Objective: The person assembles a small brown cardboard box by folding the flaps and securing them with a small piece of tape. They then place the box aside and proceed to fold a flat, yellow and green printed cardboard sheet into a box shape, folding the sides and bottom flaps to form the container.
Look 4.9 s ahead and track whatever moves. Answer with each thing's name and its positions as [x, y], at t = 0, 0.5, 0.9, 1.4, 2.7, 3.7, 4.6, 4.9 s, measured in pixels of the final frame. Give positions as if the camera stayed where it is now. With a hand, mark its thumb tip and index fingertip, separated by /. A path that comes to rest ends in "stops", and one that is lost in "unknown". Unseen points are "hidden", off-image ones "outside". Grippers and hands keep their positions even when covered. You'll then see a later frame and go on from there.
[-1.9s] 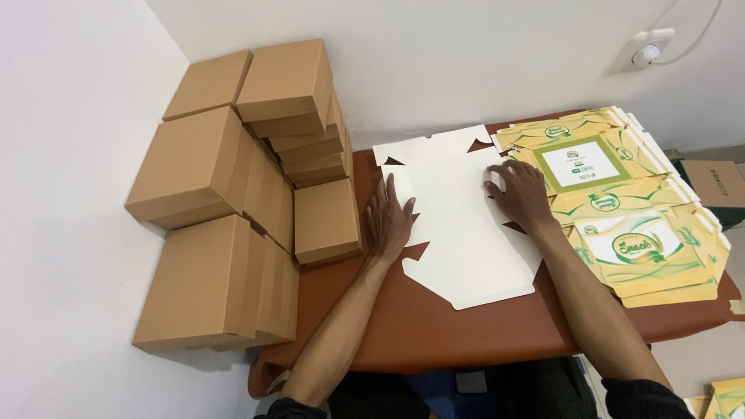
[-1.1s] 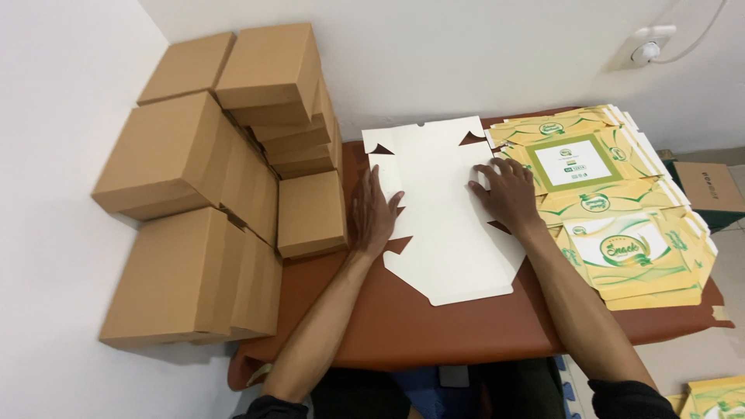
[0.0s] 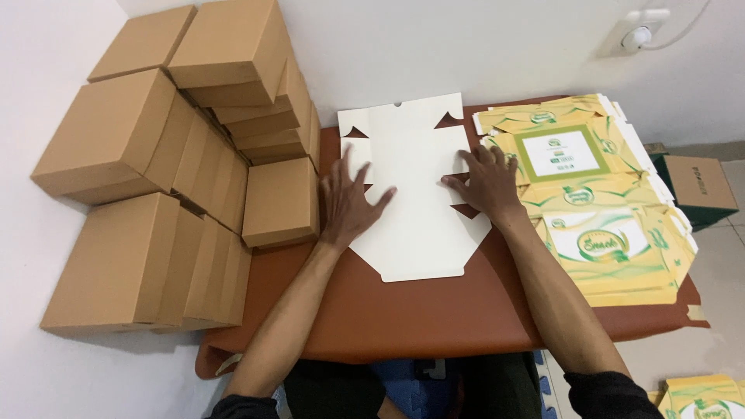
left hand: [397, 190]/[373, 169] [403, 207]/[384, 178] [405, 207]/[384, 178] [404, 208]/[393, 181] [379, 187]/[362, 214] [377, 228]/[379, 216] [381, 270]/[386, 249] [396, 267]/[405, 234]
right hand: [448, 176]/[459, 154] [458, 194]/[463, 181] [464, 188]/[469, 186] [449, 223]/[446, 219] [447, 236]/[441, 232] [406, 234]/[435, 230] [406, 234]/[436, 229] [412, 234]/[422, 216]

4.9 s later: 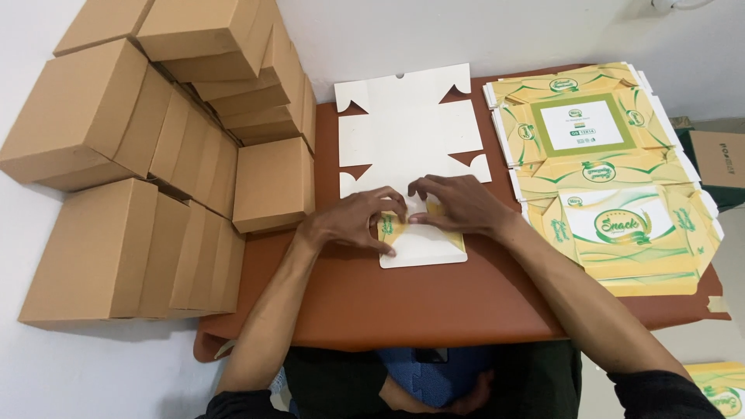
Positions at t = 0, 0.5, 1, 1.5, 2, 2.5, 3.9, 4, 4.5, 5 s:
left hand: [393, 255]/[403, 220] [377, 222]/[378, 215] [400, 268]/[385, 245] [402, 259]/[386, 242] [407, 262]/[386, 243] [401, 219]/[390, 216] [381, 188]/[349, 165] [380, 188]/[349, 165] [362, 159]/[368, 160] [379, 188]/[387, 186]
right hand: [410, 220]/[422, 200] [455, 209]/[477, 213] [440, 267]/[452, 241] [433, 255]/[453, 239] [423, 257]/[453, 238] [452, 184]/[461, 180] [439, 180]/[435, 177] stops

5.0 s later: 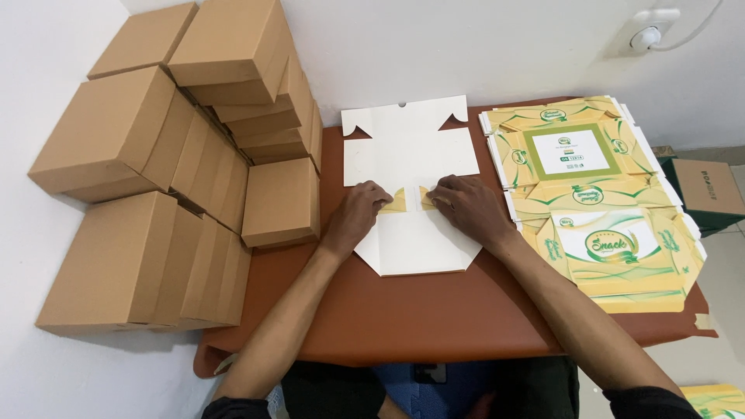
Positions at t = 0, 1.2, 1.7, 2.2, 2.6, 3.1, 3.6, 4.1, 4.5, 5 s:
yellow and green snack box blank with white inside: [412, 186] [412, 186] [408, 163] [422, 160] [420, 166] [416, 180] [414, 178] [412, 183] stops
left hand: [381, 205]/[389, 203] [407, 279]/[401, 265] [384, 188]/[358, 159] [387, 191]/[329, 143] [378, 179]/[334, 146] [384, 193]/[362, 167] [408, 208]/[405, 182] [399, 202]/[378, 168] [401, 205]/[367, 149] [385, 196]/[355, 149]
right hand: [437, 200]/[435, 199] [458, 194]/[457, 191] [457, 184]/[460, 173] [490, 161]/[510, 143] [478, 160]/[477, 145] [444, 188]/[454, 170] [420, 208]/[421, 177] [430, 195]/[424, 179] [437, 195]/[454, 150] [435, 193]/[462, 145]

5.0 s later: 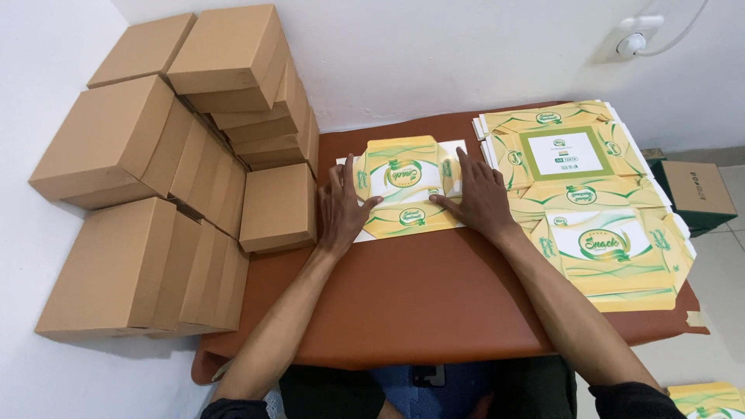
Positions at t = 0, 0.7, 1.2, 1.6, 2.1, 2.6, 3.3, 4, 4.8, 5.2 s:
yellow and green snack box blank with white inside: [407, 189] [408, 189] [411, 189] [413, 192] [410, 187] [410, 189] [411, 199] [411, 198] [409, 198] [400, 210]
left hand: [382, 200]/[352, 154] [364, 186]/[366, 177] [362, 187]/[364, 182] [363, 186]/[363, 182] [357, 180]/[352, 180] [359, 203]/[375, 191] [391, 222]/[399, 201] [408, 224]/[401, 194] [408, 217]/[394, 194] [408, 222]/[392, 193]
right hand: [432, 196]/[458, 149] [434, 184]/[462, 146] [451, 170]/[476, 130] [487, 153]/[479, 130] [489, 156]/[476, 142] [446, 182]/[449, 176] [444, 216]/[426, 208] [429, 210]/[418, 199] [418, 211]/[418, 201] [413, 232]/[417, 226]

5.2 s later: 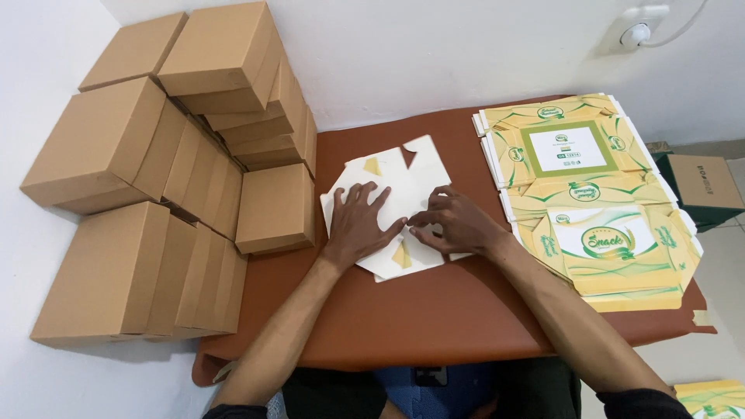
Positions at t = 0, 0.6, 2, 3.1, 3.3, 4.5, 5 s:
yellow and green snack box blank with white inside: [398, 209] [416, 244] [411, 187] [407, 184] [409, 185] [412, 182] [410, 178]
left hand: [407, 221]/[390, 192] [385, 238]/[423, 218] [403, 228]/[404, 200] [372, 192]/[372, 196] [371, 195]/[365, 198] [411, 257]/[419, 223] [388, 245]/[381, 217]
right hand: [412, 231]/[416, 225] [433, 225]/[415, 194] [463, 178]/[462, 171] [419, 214]/[411, 214] [419, 211]/[403, 209] [421, 207]/[404, 200] [460, 196]/[453, 208]

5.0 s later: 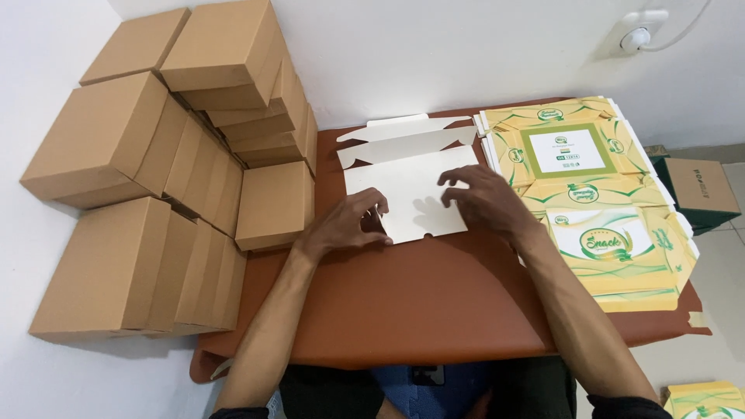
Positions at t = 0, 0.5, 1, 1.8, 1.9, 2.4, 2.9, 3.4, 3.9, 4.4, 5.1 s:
left hand: [388, 244]/[381, 216] [369, 186]/[346, 198] [368, 187]/[362, 177] [419, 230]/[417, 190] [418, 227]/[417, 190] [401, 200]/[391, 207] [406, 235]/[406, 207] [413, 244]/[405, 216] [416, 251]/[405, 217] [413, 238]/[405, 213] [374, 189]/[360, 173]
right hand: [461, 197]/[454, 208] [470, 202]/[475, 191] [457, 181]/[447, 167] [416, 207]/[418, 181] [415, 208]/[418, 181] [510, 144]/[487, 160] [465, 175]/[462, 162] [461, 173]/[458, 168] [458, 161]/[467, 163] [447, 181]/[438, 170] [424, 213]/[423, 189]

